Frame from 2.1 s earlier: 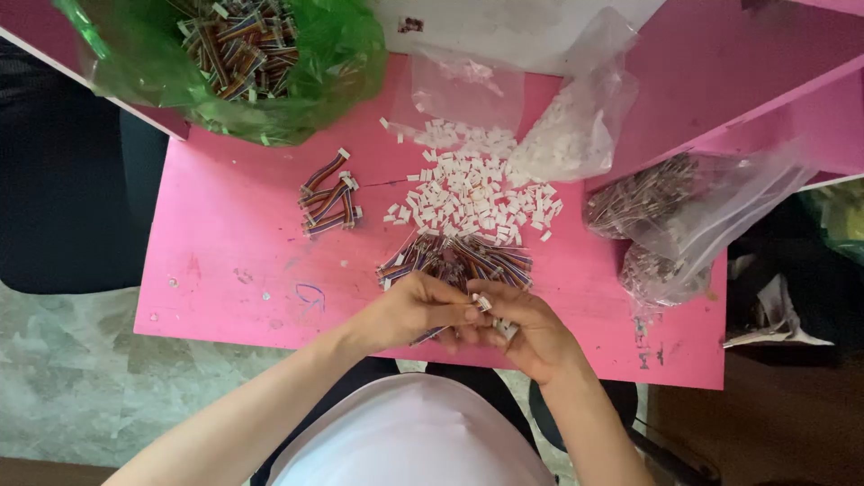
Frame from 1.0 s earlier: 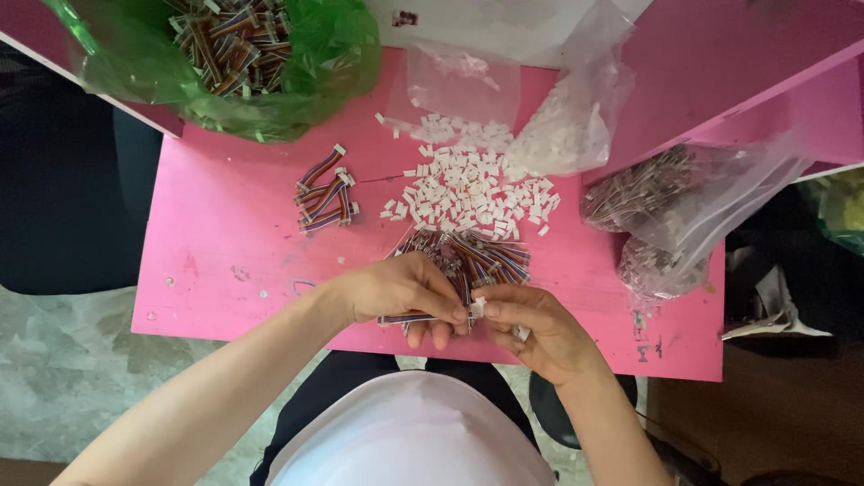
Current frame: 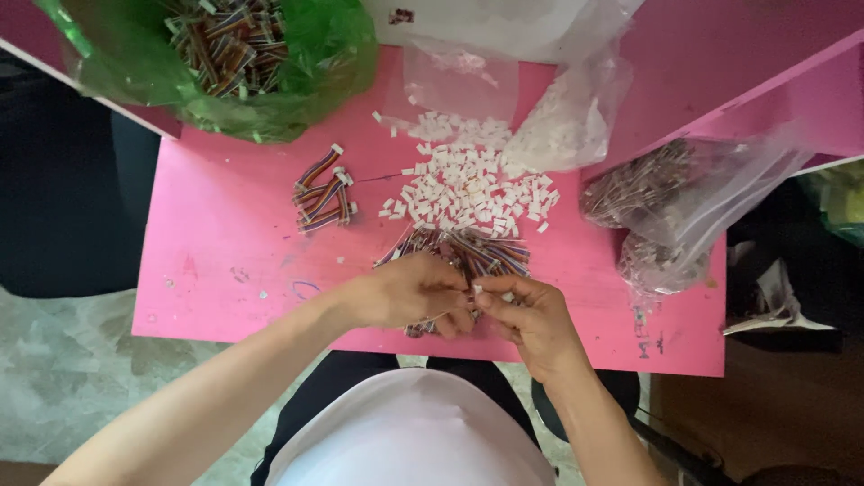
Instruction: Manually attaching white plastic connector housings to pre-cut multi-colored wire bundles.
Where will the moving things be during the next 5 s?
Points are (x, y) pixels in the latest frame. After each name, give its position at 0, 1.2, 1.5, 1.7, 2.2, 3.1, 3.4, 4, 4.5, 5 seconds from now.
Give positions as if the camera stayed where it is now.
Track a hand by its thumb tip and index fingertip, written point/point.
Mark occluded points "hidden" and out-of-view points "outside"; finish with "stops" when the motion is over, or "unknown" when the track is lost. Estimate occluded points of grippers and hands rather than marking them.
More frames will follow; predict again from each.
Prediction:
multi-colored ribbon wire: (439, 300) (346, 201) stops
multi-colored ribbon wire: hidden hidden (483, 255) (465, 261) (465, 296) (444, 303) (439, 297) (433, 308) (432, 315) (421, 306)
white connector housing: (478, 290) (356, 176) stops
white connector housing: hidden hidden hidden hidden hidden hidden (467, 261) (477, 285) (483, 307) (478, 298)
handful of white connector housings: (510, 297) hidden hidden hidden hidden hidden (507, 302) (506, 313) (507, 324) (513, 321)
left hand: (461, 301)/(463, 317) (394, 236)/(392, 200) (433, 266)/(434, 258) (472, 283)/(474, 289) (473, 272)/(486, 278) (471, 278)/(480, 287) (457, 275)/(467, 281) (464, 293)/(471, 305) (471, 312)/(473, 324) (462, 304)/(461, 315)
right hand: (484, 300)/(480, 287) (496, 274)/(512, 265) (495, 268)/(498, 265) (483, 283)/(480, 291) (516, 281)/(490, 284) (487, 263)/(474, 267) (501, 269)/(479, 262) (488, 287)/(474, 269) (485, 301)/(466, 290) (496, 297)/(477, 287)

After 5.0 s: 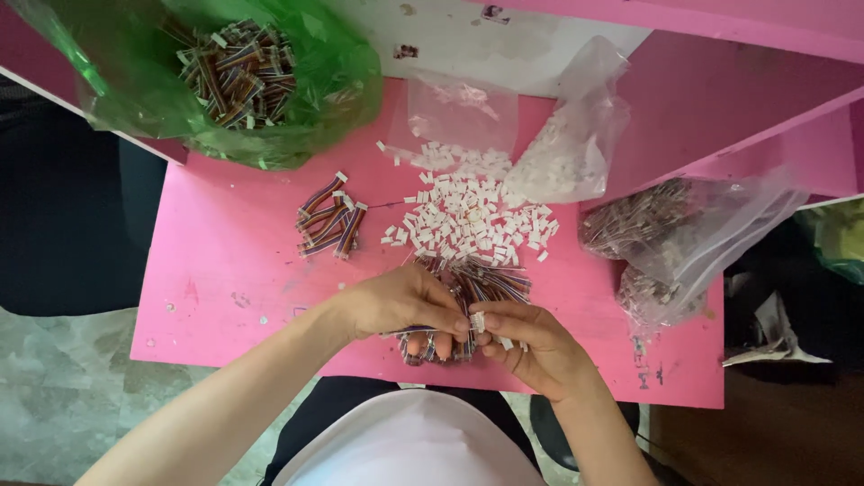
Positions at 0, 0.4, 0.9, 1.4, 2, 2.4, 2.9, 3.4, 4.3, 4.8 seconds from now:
multi-colored ribbon wire: (423, 329) (424, 328) (422, 324) (431, 325) (435, 314) (437, 316) (445, 318) (437, 312) (443, 299) (348, 211)
white connector housing: (478, 321) (480, 320) (477, 319) (479, 317) (478, 303) (477, 309) (481, 306) (477, 303) (476, 298) (409, 230)
handful of white connector housings: (513, 344) (514, 344) (511, 345) (514, 332) (517, 318) (517, 322) (515, 321) (514, 320) hidden hidden
left hand: (463, 327)/(462, 338) (462, 324)/(458, 337) (464, 321)/(460, 334) (464, 319)/(456, 331) (467, 311)/(460, 326) (456, 312)/(446, 317) (466, 305)/(463, 318) (460, 307)/(455, 320) (460, 309)/(463, 289) (380, 228)/(379, 227)
right hand: (496, 320)/(478, 310) (499, 325)/(484, 309) (496, 322)/(481, 307) (495, 320)/(482, 307) (481, 316)/(478, 303) (477, 322)/(475, 306) (486, 313)/(476, 301) (475, 314)/(473, 301) (478, 307)/(475, 296) (523, 299)/(533, 291)

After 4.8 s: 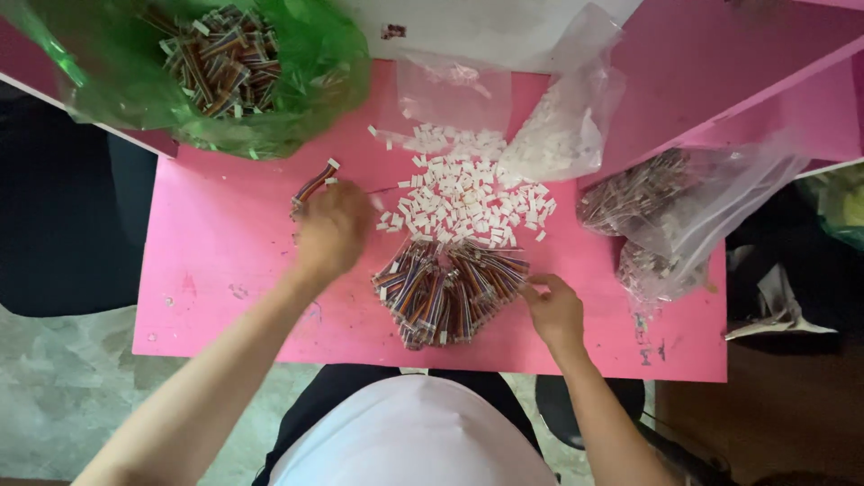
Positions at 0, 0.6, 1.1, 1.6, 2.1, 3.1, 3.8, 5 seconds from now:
multi-colored ribbon wire: (340, 205) (343, 186) (343, 186) (340, 191) (345, 191) (465, 258) (474, 257) (472, 255)
multi-colored ribbon wire: (502, 267) (499, 287) (473, 271) (499, 277) (486, 274) (568, 250) stops
white connector housing: (399, 222) (338, 163) (338, 163) (340, 169) (362, 176) (500, 256) (500, 254) (494, 253)
handful of white connector housings: hidden hidden hidden (519, 323) (508, 307) hidden (533, 304) hidden
left hand: (373, 221)/(373, 220) (455, 292)/(451, 289) (481, 292)/(487, 295) (379, 202)/(353, 194) (358, 202)/(349, 191) (473, 267)/(473, 259) (473, 270)/(471, 265) (470, 272)/(467, 264)
right hand: (522, 288)/(532, 280) (515, 303)/(524, 299) (485, 305)/(483, 316) (508, 301)/(506, 309) (498, 275)/(501, 288) (513, 246)/(518, 270) (516, 245)/(516, 268) (505, 246)/(507, 270)

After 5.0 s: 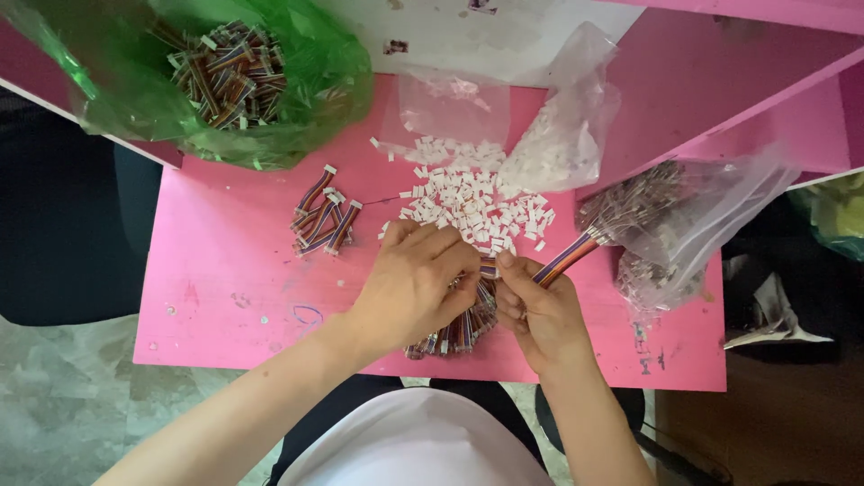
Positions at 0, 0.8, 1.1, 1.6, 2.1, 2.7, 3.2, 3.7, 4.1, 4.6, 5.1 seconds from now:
multi-colored ribbon wire: (475, 267) (471, 267) (472, 268) (460, 278) (456, 280) (457, 278) (461, 278) (343, 190) stops
multi-colored ribbon wire: (562, 261) (556, 265) (553, 265) (542, 270) (535, 274) (545, 274) (540, 278) (470, 273) (461, 262) (453, 324) (434, 317)
white connector housing: (498, 267) (491, 265) (490, 266) (483, 274) (477, 277) (481, 274) (482, 274) hidden hidden hidden hidden
handful of white connector housings: hidden hidden hidden (501, 321) (502, 324) hidden hidden (480, 326) (482, 322) (485, 316) (489, 309)
left hand: (472, 283)/(470, 275) (471, 279)/(466, 271) (475, 280)/(472, 271) (464, 289)/(465, 276) (459, 291)/(461, 277) (466, 290)/(466, 277) (467, 293)/(467, 281) (438, 268)/(441, 265) (456, 271)/(473, 279) (474, 294)/(487, 306) (455, 289)/(469, 298)
right hand: (505, 257)/(508, 281) (499, 257)/(501, 275) (500, 258)/(503, 280) (490, 264)/(487, 280) (487, 269)/(487, 285) (488, 271)/(485, 284) (487, 268)/(488, 280) (464, 292)/(444, 289) (467, 303)/(451, 308) (507, 281)/(485, 291) (494, 303)/(475, 280)

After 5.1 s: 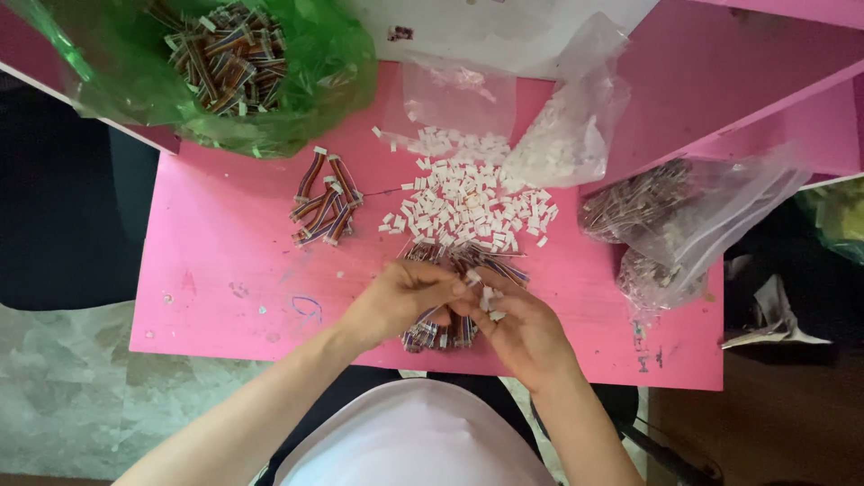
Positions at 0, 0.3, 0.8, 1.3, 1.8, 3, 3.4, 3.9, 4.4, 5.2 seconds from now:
multi-colored ribbon wire: (435, 311) (435, 328) (439, 324) (431, 329) (432, 322) (434, 308) (437, 308) (433, 295) (338, 180) (338, 180)
multi-colored ribbon wire: hidden hidden hidden hidden hidden hidden hidden hidden (479, 274) (462, 280)
white connector housing: (473, 277) (480, 303) (481, 302) (484, 316) (482, 315) (467, 301) (471, 303) (467, 291) hidden hidden
handful of white connector housings: (490, 304) (493, 310) (500, 322) (507, 335) (511, 338) (504, 311) (505, 312) hidden hidden hidden
left hand: (457, 283)/(470, 292) (462, 311)/(469, 325) (468, 310)/(474, 324) (463, 325)/(462, 337) (462, 322)/(459, 334) (459, 307)/(450, 323) (447, 314)/(436, 321) (449, 304)/(440, 307) (430, 295)/(407, 284) (463, 308)/(460, 301)
right hand: (496, 298)/(477, 274) (495, 311)/(477, 288) (497, 313)/(476, 296) (502, 311)/(487, 307) (500, 315)/(486, 303) (471, 313)/(468, 302) (474, 308)/(472, 300) (467, 302)/(464, 293) (499, 290)/(486, 302) (467, 320)/(461, 322)

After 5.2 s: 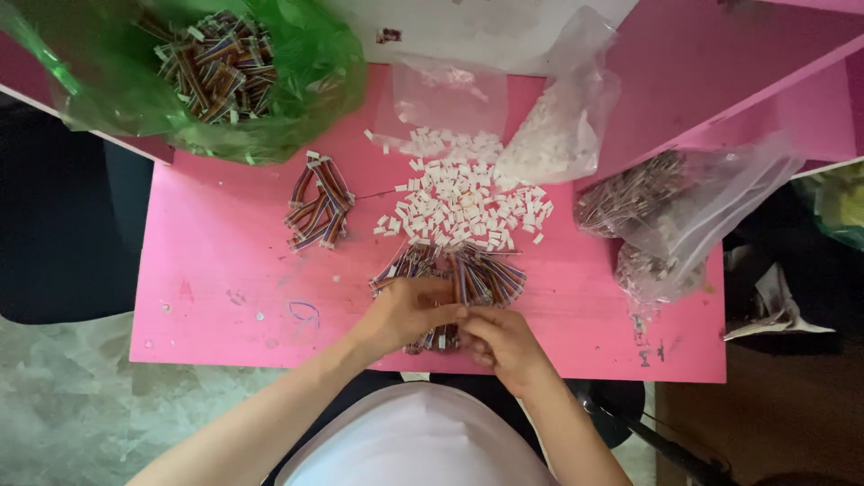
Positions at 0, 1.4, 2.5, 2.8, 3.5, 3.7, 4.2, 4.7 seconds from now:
multi-colored ribbon wire: (460, 283) (442, 333) (428, 329) (422, 325) (435, 314) (444, 307) (436, 307) (338, 211)
white connector housing: hidden (489, 311) (481, 321) (478, 315) (477, 305) (484, 297) (472, 300) hidden
handful of white connector housings: hidden hidden (512, 342) (513, 337) (515, 319) (521, 312) (509, 313) hidden
left hand: (461, 312)/(458, 305) (470, 320)/(478, 332) (462, 328)/(456, 342) (459, 322)/(455, 334) (460, 314)/(453, 323) (461, 311)/(467, 323) (456, 309)/(453, 316) (388, 227)/(385, 218)
right hand: (467, 323)/(461, 325) (500, 317)/(474, 299) (503, 323)/(484, 306) (502, 320)/(483, 304) (477, 319)/(476, 304) (488, 309)/(484, 295) (478, 312)/(473, 298) (511, 283)/(508, 286)

